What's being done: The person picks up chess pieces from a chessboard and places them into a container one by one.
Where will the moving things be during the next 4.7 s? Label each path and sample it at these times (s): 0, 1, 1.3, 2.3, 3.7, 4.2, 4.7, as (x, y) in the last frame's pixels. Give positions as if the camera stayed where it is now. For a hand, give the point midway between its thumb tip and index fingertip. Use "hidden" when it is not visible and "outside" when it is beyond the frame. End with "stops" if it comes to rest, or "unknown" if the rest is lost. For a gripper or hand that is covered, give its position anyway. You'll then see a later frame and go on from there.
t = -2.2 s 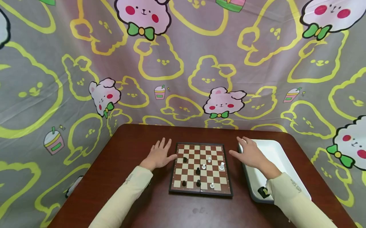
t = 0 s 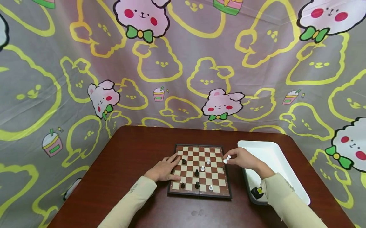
tall white chess piece: (226, 160) (249, 154) (250, 156) hidden (249, 158) stops
white chess pawn: (210, 187) (210, 187) (210, 187) (210, 187) (210, 187) (210, 186) (217, 170)
right hand: (225, 161) (248, 156) (249, 156) (225, 163) (209, 189) (209, 187) (216, 172)

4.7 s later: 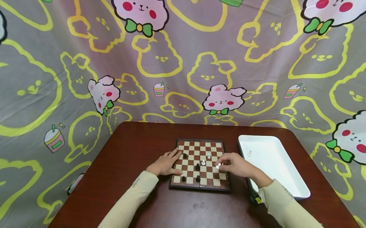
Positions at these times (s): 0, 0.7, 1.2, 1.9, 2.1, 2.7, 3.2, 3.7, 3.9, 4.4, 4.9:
white chess pawn: (218, 166) (245, 149) (259, 148) (267, 156) stops
right hand: (217, 168) (243, 151) (258, 149) (262, 149) (260, 148) (234, 148) (218, 151) (210, 156) stops

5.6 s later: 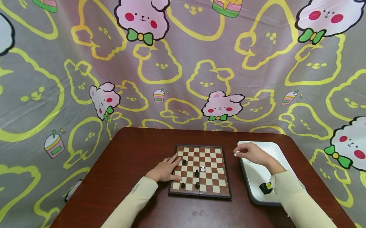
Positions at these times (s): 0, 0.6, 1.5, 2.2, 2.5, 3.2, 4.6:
white chess pawn: (236, 153) (257, 156) hidden (250, 164) stops
white chess piece: (202, 169) (202, 169) (202, 169) (202, 169) (202, 169) (202, 168) (238, 154)
right hand: (235, 154) (256, 157) (233, 158) (207, 165) (203, 167) (201, 170) (238, 155)

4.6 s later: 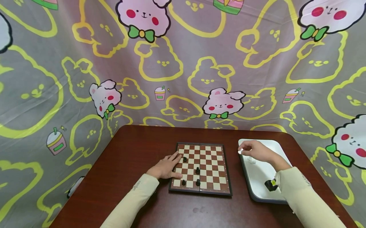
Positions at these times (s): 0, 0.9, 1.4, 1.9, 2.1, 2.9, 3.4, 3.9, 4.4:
white chess piece: (240, 151) (268, 146) stops
black chess piece: (197, 170) (197, 170) (197, 170) (197, 170) (197, 170) (197, 170) (197, 170) (198, 170) (210, 160)
right hand: (240, 153) (260, 155) (243, 154) (219, 160) (212, 162) (199, 169) (196, 170) (197, 171) (209, 162)

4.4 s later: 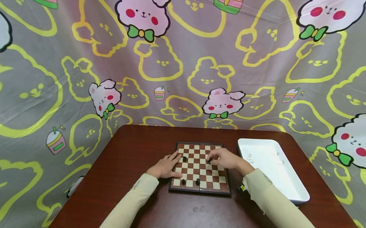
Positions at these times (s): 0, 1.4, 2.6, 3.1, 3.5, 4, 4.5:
black chess piece: (209, 160) (249, 161) stops
right hand: (209, 162) (256, 157) (217, 168) (205, 176) (199, 181) stops

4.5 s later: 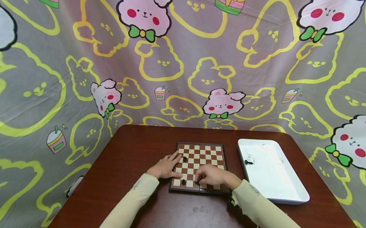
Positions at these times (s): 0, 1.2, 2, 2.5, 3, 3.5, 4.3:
black chess piece: (198, 181) (221, 160) (243, 154) (254, 156) (248, 169) stops
right hand: (198, 183) (219, 162) (242, 155) (254, 158) (251, 157) (226, 163) (190, 181)

